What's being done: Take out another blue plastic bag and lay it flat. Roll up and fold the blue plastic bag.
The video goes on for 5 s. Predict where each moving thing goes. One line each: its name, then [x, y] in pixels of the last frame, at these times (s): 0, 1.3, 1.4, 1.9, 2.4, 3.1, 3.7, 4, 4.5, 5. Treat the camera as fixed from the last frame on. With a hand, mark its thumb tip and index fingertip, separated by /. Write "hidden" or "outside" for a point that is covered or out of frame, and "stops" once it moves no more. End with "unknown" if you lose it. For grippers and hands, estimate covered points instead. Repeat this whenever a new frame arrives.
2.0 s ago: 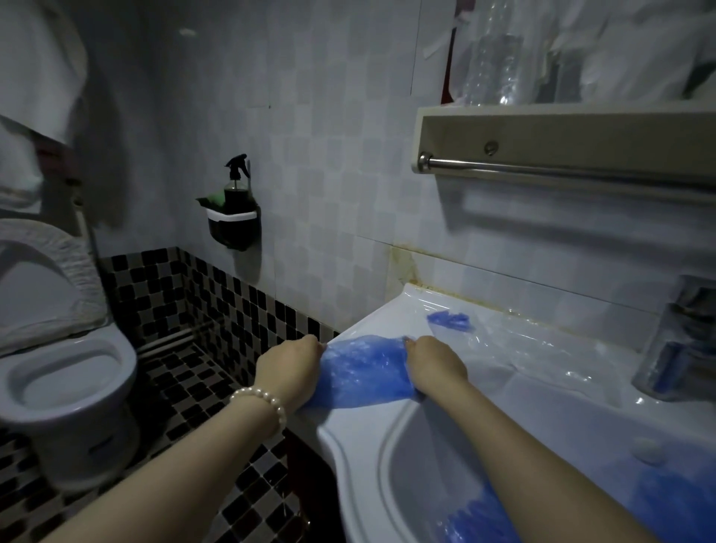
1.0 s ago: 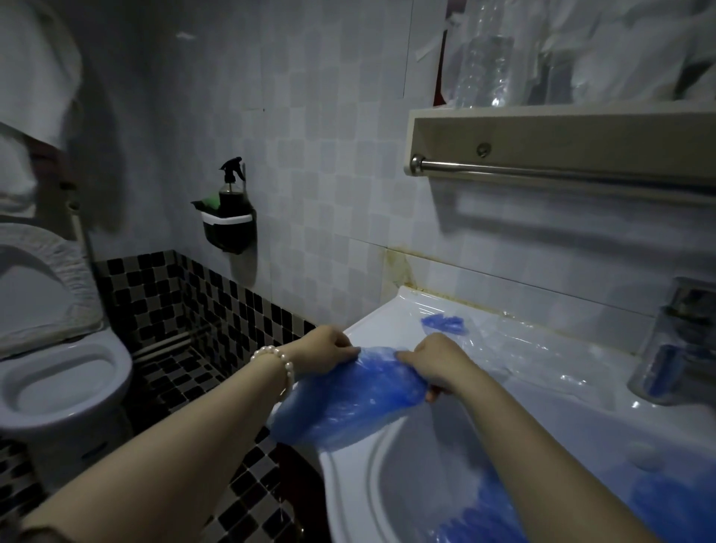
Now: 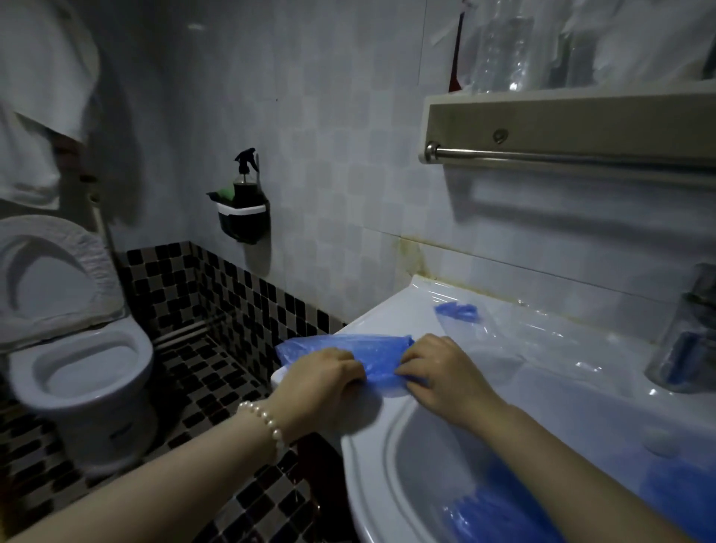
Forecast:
blue plastic bag: [358, 354] [368, 368] [373, 367] [377, 379] [380, 404] [380, 403] [381, 363] [380, 367] [382, 358] [382, 357]
left hand: [357, 386]/[358, 393] [356, 365]/[365, 354] [354, 372]/[366, 372] [370, 383]/[371, 390] [391, 404]/[403, 370] [391, 406]/[403, 366] [394, 389]/[394, 338] [399, 410]/[394, 340] [381, 390]/[396, 347] [383, 391]/[396, 344]
right hand: [405, 383]/[398, 380] [407, 361]/[390, 350] [409, 362]/[394, 355] [392, 353]/[382, 349] [406, 353]/[380, 353] [368, 341]/[370, 339] [383, 446]/[376, 399] [382, 423]/[383, 383] [375, 404]/[379, 404] [382, 391]/[396, 399]

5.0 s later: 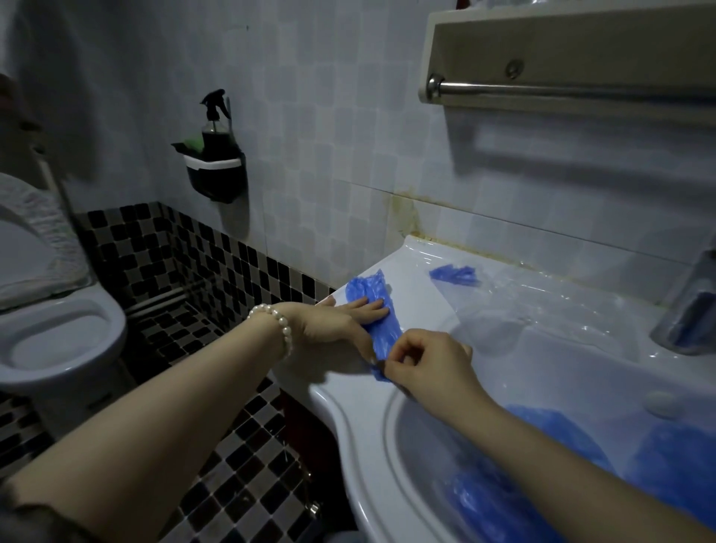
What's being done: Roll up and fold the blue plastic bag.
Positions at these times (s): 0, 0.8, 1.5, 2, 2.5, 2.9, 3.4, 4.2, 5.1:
blue plastic bag: [378, 325] [379, 323] [379, 320] [377, 316] [376, 313] [378, 313] [375, 312] [379, 309] [378, 307]
left hand: [380, 362]/[391, 310] [384, 358]/[393, 307] [394, 351]/[395, 311] [383, 356]/[394, 308] [372, 347]/[394, 309] [376, 351]/[395, 309] [376, 345]/[399, 307] [389, 351]/[386, 334] [378, 345]/[362, 341]
right hand: [378, 361]/[395, 371] [385, 346]/[396, 383] [397, 340]/[404, 360] [379, 364]/[381, 349] [386, 327]/[399, 352] [380, 353]/[381, 345] [381, 338]/[389, 346] [393, 337]/[403, 351] [392, 327]/[400, 344]

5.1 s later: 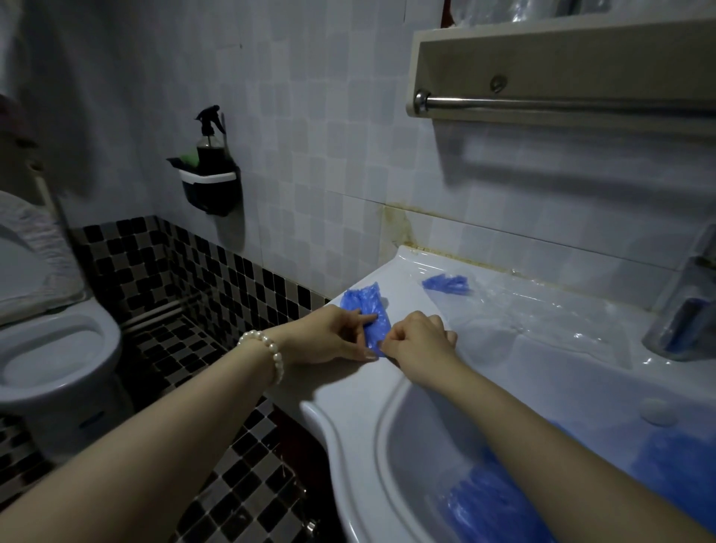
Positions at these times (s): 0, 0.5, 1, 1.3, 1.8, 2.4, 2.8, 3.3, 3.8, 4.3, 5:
left hand: [371, 356]/[354, 353] [364, 341]/[355, 344] [363, 346]/[349, 348] [367, 348]/[370, 335] [357, 347]/[363, 331] [375, 360]/[365, 351] [374, 346]/[361, 347] [366, 339]/[360, 341] [371, 343]/[362, 342] [371, 334]/[359, 333] [374, 334]/[362, 330]
right hand: [385, 338]/[392, 355] [380, 338]/[389, 350] [375, 355]/[376, 344] [383, 338]/[384, 354] [388, 338]/[380, 344] [385, 340]/[379, 348] [371, 350]/[373, 348] [375, 348]/[382, 332] [377, 332]/[391, 343] [384, 325]/[399, 345] [381, 329]/[392, 343]

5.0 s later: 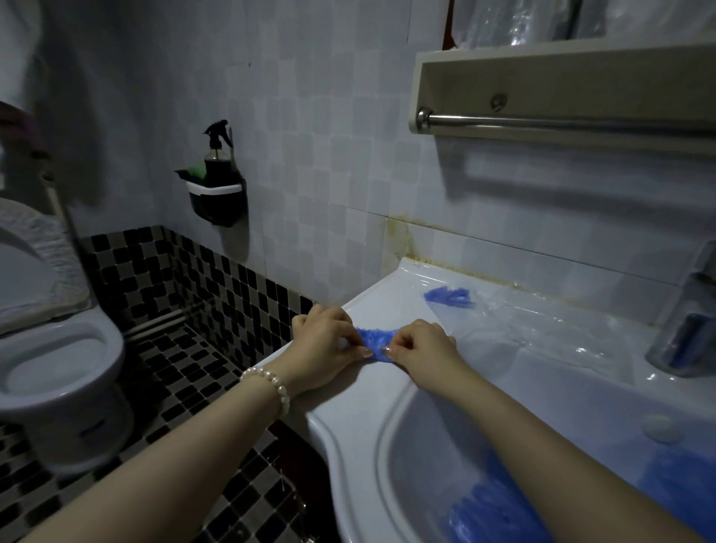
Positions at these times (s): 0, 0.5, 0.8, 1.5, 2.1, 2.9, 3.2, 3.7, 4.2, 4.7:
blue plastic bag: [377, 343] [380, 350] [381, 353] [380, 356] [401, 349] [503, 319] [549, 314] [507, 359] [469, 336] [459, 332]
transparent plastic bag with blue contents: [460, 312] [460, 312] [460, 312] [460, 312] [460, 312] [460, 312] [460, 312] [454, 316] [429, 318] [426, 313]
left hand: [376, 346]/[364, 342] [375, 348]/[366, 344] [371, 342]/[359, 349] [370, 337]/[361, 347] [400, 346]/[383, 355] [517, 321]/[518, 332] [484, 337]/[477, 331] [458, 332]/[466, 333] [447, 354]/[464, 362] [443, 337]/[450, 338]
right hand: [383, 341]/[394, 355] [384, 336]/[391, 354] [369, 356]/[376, 345] [370, 352]/[373, 341] [402, 327]/[406, 345] [504, 306]/[499, 308] [548, 303]/[554, 310] [496, 348]/[513, 354] [469, 315]/[471, 330] [472, 313]/[465, 329]

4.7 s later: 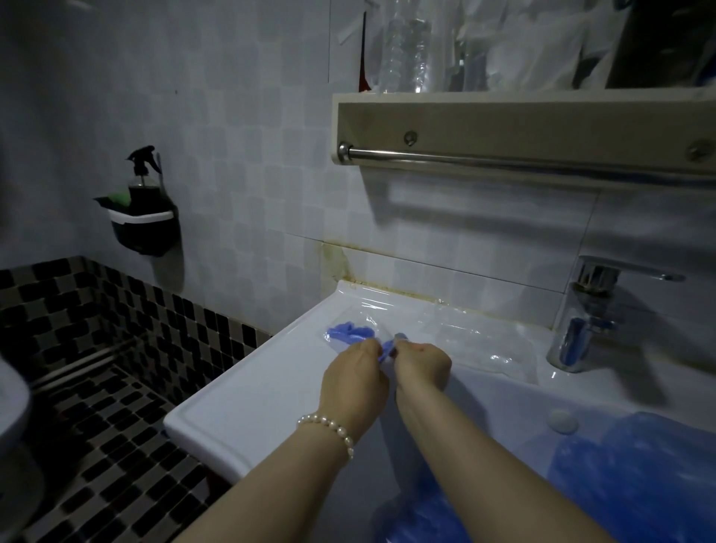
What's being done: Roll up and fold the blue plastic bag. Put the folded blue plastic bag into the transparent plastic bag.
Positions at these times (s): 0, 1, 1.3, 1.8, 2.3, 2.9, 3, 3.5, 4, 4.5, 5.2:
blue plastic bag: [387, 350] [371, 342] [374, 346] [369, 350] [372, 344] [365, 347] [365, 347] [366, 343] [367, 345] [364, 352] [374, 344]
transparent plastic bag with blue contents: [359, 335] [358, 331] [363, 336] [356, 336] [371, 343] [367, 347] [366, 347] [368, 346] [368, 348] [368, 363] [369, 355]
left hand: [372, 357]/[379, 357] [363, 353]/[359, 361] [355, 365]/[360, 358] [362, 375]/[367, 340] [364, 333]/[370, 319] [365, 345]/[353, 327] [349, 332]/[346, 324] [370, 350]/[344, 336] [347, 333]/[345, 335] [365, 363]/[371, 332] [372, 356]/[355, 352]
right hand: [400, 331]/[394, 348] [378, 354]/[375, 366] [387, 361]/[394, 336] [380, 366]/[388, 357] [383, 343]/[388, 348] [378, 354]/[384, 359] [381, 354]/[386, 360] [375, 364]/[381, 368] [379, 372]/[389, 386] [345, 312]/[364, 325] [357, 302]/[360, 306]

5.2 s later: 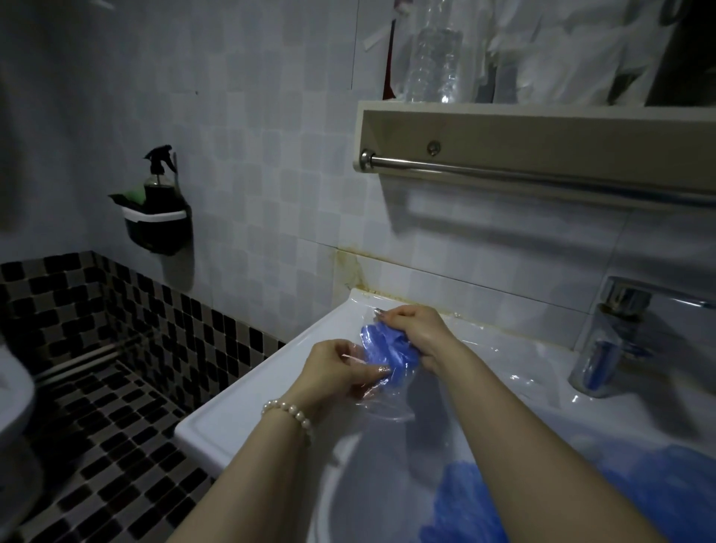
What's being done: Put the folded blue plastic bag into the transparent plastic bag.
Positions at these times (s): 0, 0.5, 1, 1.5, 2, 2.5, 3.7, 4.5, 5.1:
blue plastic bag: [393, 358] [377, 342] [385, 338] [392, 345] [383, 346] [402, 329] [413, 338] hidden hidden
transparent plastic bag with blue contents: [386, 369] [377, 356] [385, 350] [392, 365] [382, 358] [399, 338] [405, 343] hidden hidden
blue plastic bag: [464, 500] [464, 500] [464, 500] [464, 500] [464, 500] [464, 500] outside [413, 410] [410, 424]
left hand: [390, 371]/[371, 366] [382, 375]/[375, 354] [378, 366]/[363, 321] [378, 311]/[382, 322] [359, 317]/[363, 323] [381, 333]/[341, 301] [438, 542]/[434, 501] [389, 353]/[361, 312] [351, 340]/[356, 330]
right hand: [374, 314]/[377, 318] [387, 331]/[383, 321] [405, 327]/[423, 308] [401, 368]/[403, 361] [406, 363]/[406, 361] [423, 346]/[422, 347] [498, 507]/[485, 495] [394, 303]/[391, 302] [382, 311]/[398, 292]

